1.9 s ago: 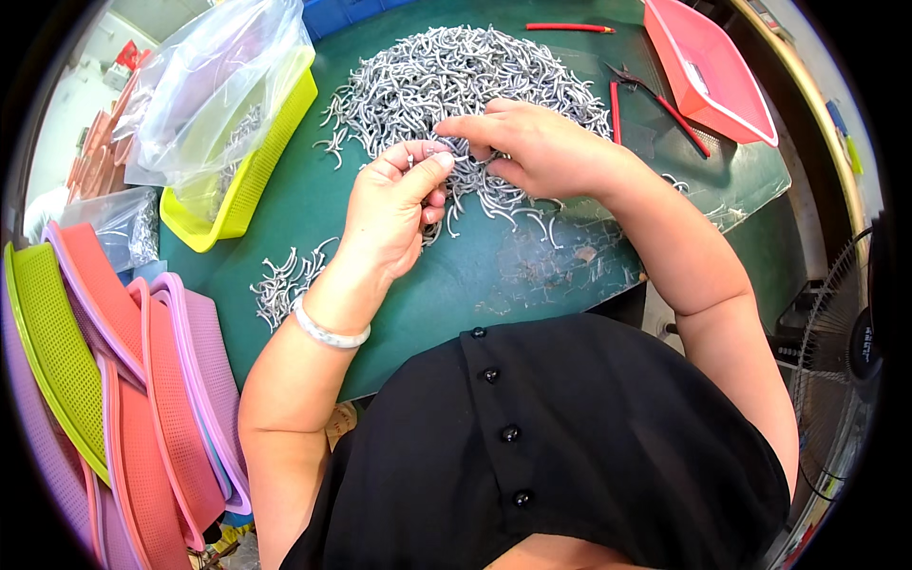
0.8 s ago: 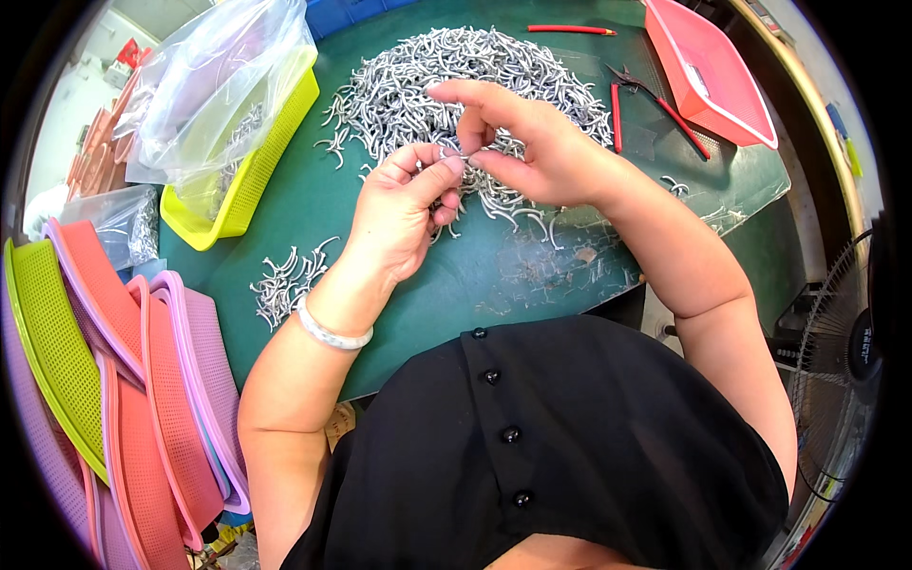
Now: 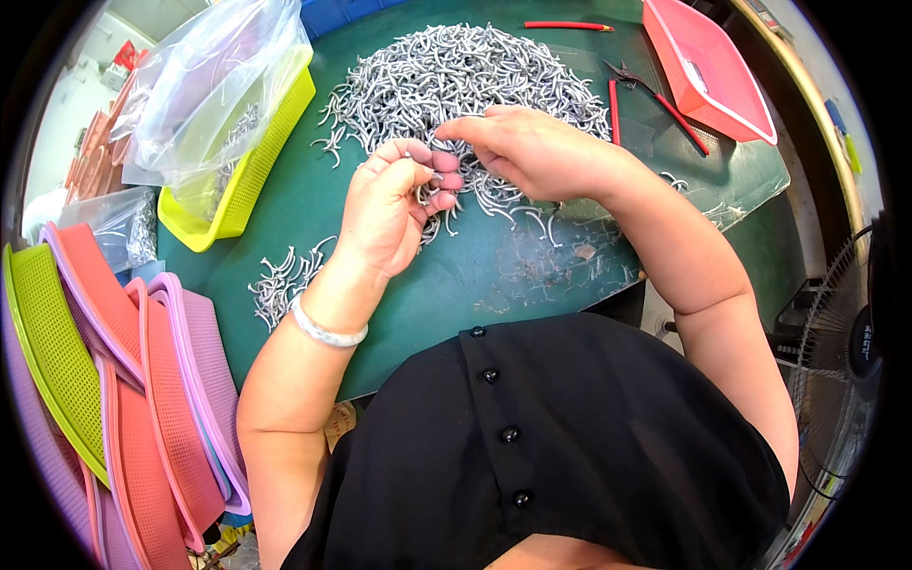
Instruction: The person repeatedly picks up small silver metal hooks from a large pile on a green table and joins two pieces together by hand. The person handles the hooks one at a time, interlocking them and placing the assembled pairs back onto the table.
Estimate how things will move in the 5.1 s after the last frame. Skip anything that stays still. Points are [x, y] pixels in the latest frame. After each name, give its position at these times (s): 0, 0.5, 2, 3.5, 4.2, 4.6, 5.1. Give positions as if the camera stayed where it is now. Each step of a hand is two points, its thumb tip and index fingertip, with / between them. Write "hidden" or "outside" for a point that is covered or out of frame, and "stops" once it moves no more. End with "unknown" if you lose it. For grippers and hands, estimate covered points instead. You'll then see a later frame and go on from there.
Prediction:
handful of small silver hooks: [428, 191] [439, 213] [441, 206] [430, 190] [430, 204] stops
left hand: [430, 159]/[433, 152] [467, 167]/[464, 174] [459, 161]/[460, 160] [433, 154]/[439, 152] [451, 158]/[450, 149] [452, 161]/[451, 151] [442, 162]/[447, 151]
right hand: [492, 159]/[445, 129] [483, 158]/[434, 116] [483, 145]/[444, 66] [489, 162]/[441, 132] [492, 162]/[445, 114] [502, 175]/[473, 165] [495, 162]/[451, 133]

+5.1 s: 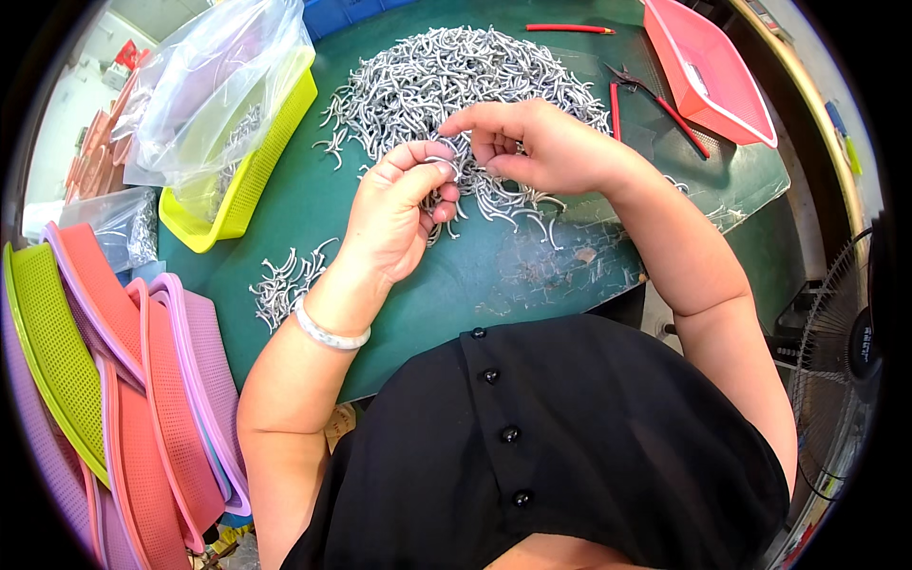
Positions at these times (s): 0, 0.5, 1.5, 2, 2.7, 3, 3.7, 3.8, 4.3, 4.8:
handful of small silver hooks: [430, 201] [447, 216] [436, 208] [435, 201] [446, 213] [444, 211] [439, 205] [438, 203] [445, 212] [437, 211]
left hand: [444, 164]/[448, 154] [473, 172]/[470, 178] [456, 166]/[459, 171] [448, 169]/[451, 162] [470, 172]/[470, 176] [468, 170]/[466, 173] [456, 166]/[458, 171] [452, 167]/[456, 169] [472, 171]/[463, 158] [468, 163]/[460, 149]
right hand: [496, 165]/[453, 136] [477, 154]/[443, 104] [510, 178]/[463, 158] [497, 154]/[449, 107] [481, 139]/[448, 99] [502, 164]/[462, 142] [502, 163]/[456, 136] [502, 159]/[454, 128] [484, 162]/[443, 104] [483, 159]/[447, 104]

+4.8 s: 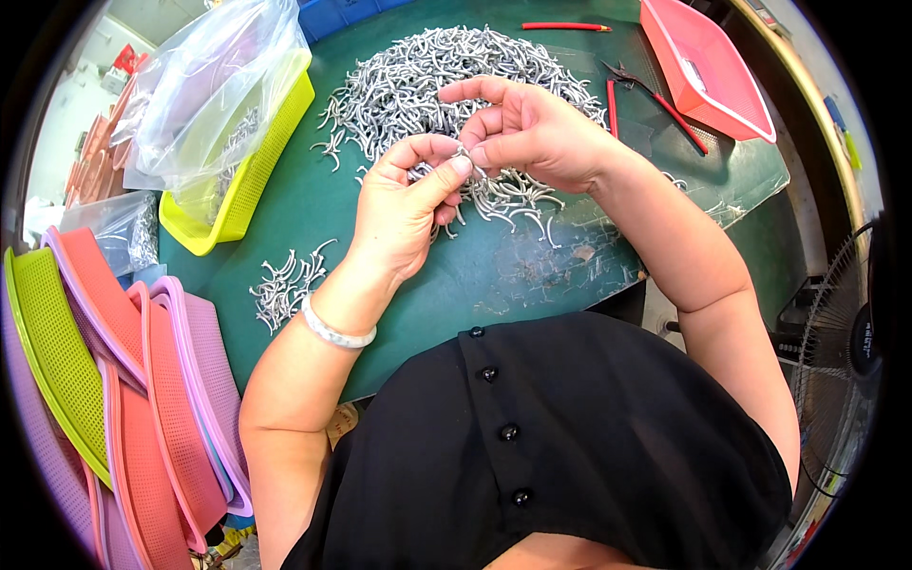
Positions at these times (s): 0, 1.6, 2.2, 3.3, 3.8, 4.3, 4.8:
left hand: [464, 162]/[456, 149] [458, 165]/[461, 159] [441, 162]/[448, 157] [463, 165]/[465, 166] [461, 163]/[460, 168] [456, 164]/[465, 168] [434, 160]/[443, 154]
right hand: [479, 159]/[443, 104] [497, 165]/[456, 145] [490, 147]/[445, 100] [502, 170]/[458, 148] [498, 171]/[457, 155] [497, 170]/[454, 157] [497, 171]/[448, 141]

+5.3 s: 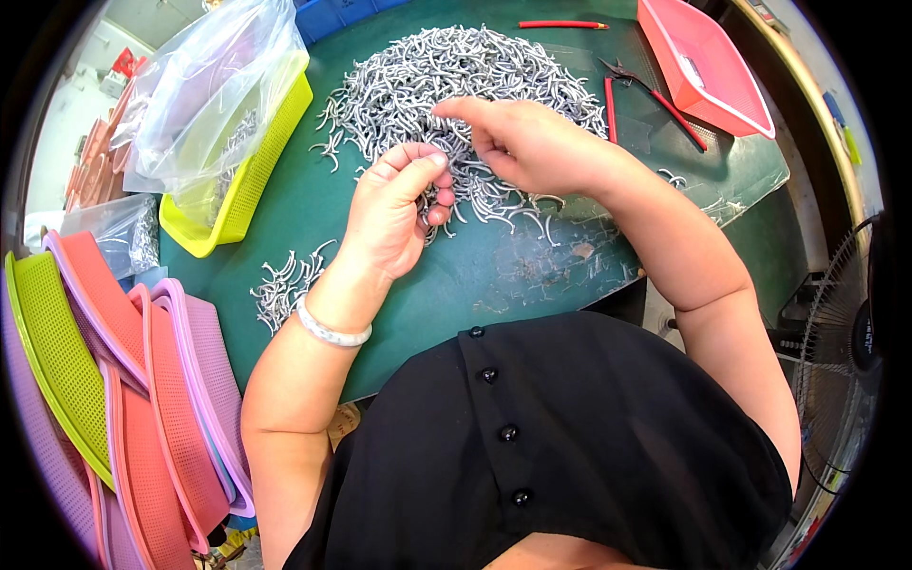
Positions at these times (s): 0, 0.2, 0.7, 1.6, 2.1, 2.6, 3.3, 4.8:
handful of small silver hooks: [426, 201] [429, 207] [426, 204] [358, 241] [325, 269] [361, 243] [419, 205] [428, 194]
left hand: [437, 157]/[436, 156] [448, 159]/[440, 155] [443, 156]/[440, 155] [385, 198]/[384, 201] [345, 224]/[348, 214] [475, 177]/[467, 179] [451, 163]/[452, 168] [438, 152]/[455, 152]
right hand: [491, 151]/[441, 112] [485, 143]/[438, 91] [482, 152]/[437, 99] [494, 176]/[444, 155] [478, 160]/[439, 128] [481, 153]/[444, 117] [477, 154]/[461, 145] [479, 161]/[459, 153]

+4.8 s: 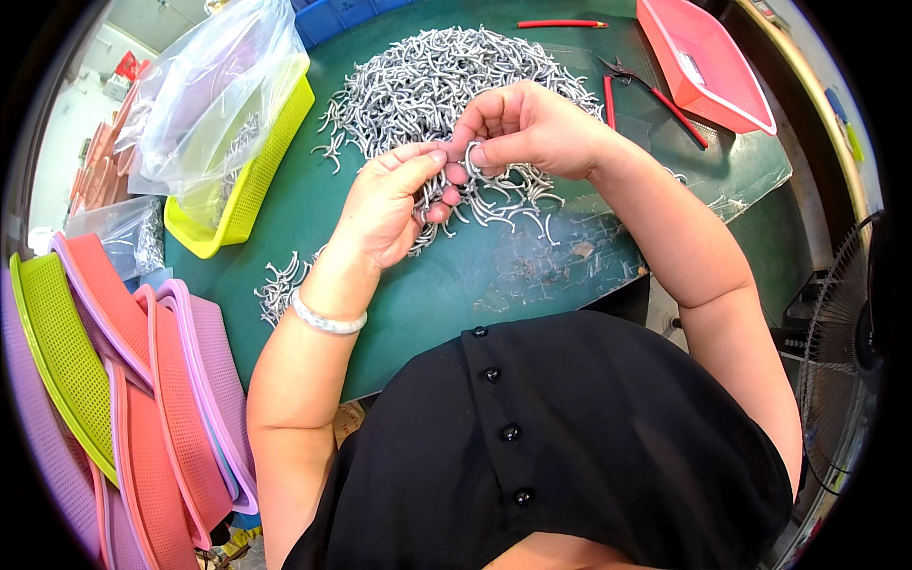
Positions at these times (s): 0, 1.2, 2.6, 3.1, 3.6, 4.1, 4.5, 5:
left hand: [438, 153]/[455, 152] [437, 144]/[444, 145] [436, 149]/[427, 142] [442, 155]/[437, 146] [445, 162]/[445, 154] [450, 163]/[445, 157] [441, 154]/[451, 157] [445, 158]/[457, 169]
right hand: [479, 161]/[459, 154] [475, 163]/[463, 157] [476, 174]/[459, 166] [466, 144]/[447, 128] [468, 151]/[446, 126] [468, 154]/[439, 124] [473, 145]/[439, 111] [474, 141]/[439, 106]

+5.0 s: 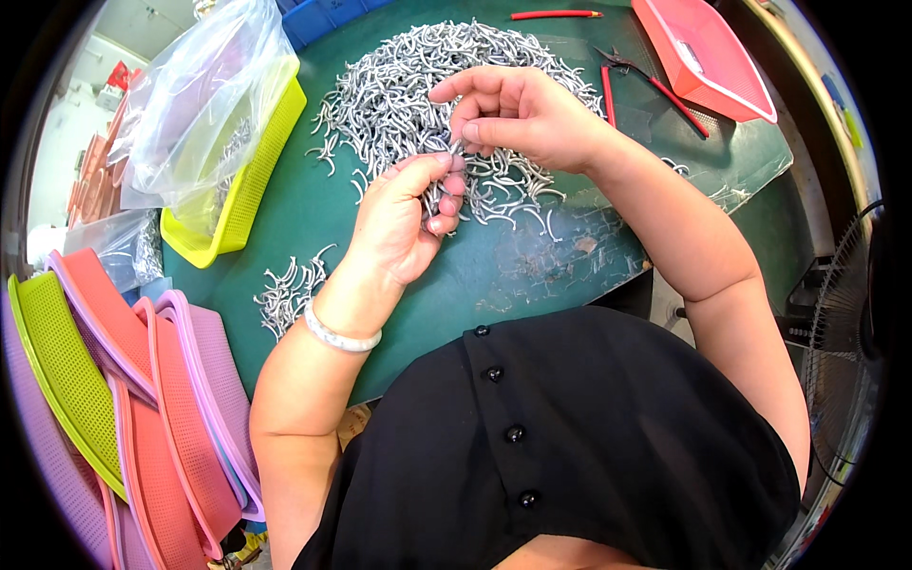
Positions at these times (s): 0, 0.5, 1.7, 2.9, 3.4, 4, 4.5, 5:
handful of small silver hooks: [432, 199] [438, 201] [441, 205] [109, 103] hidden hidden hidden hidden
small curved silver hook: hidden hidden hidden [581, 102] [659, 131] stops
left hand: [441, 156]/[455, 166] [446, 159]/[459, 167] [452, 160]/[460, 165] [111, 55]/[136, 37] [183, 19]/[188, 14] [459, 171]/[459, 174] [444, 159]/[449, 165] [438, 153]/[442, 155]
right hand: [471, 137]/[433, 102] [468, 147]/[430, 107] [474, 155]/[426, 117] [615, 132]/[594, 114] [492, 171]/[457, 161] [483, 150]/[443, 128] [498, 183]/[461, 160] [496, 191]/[475, 176]

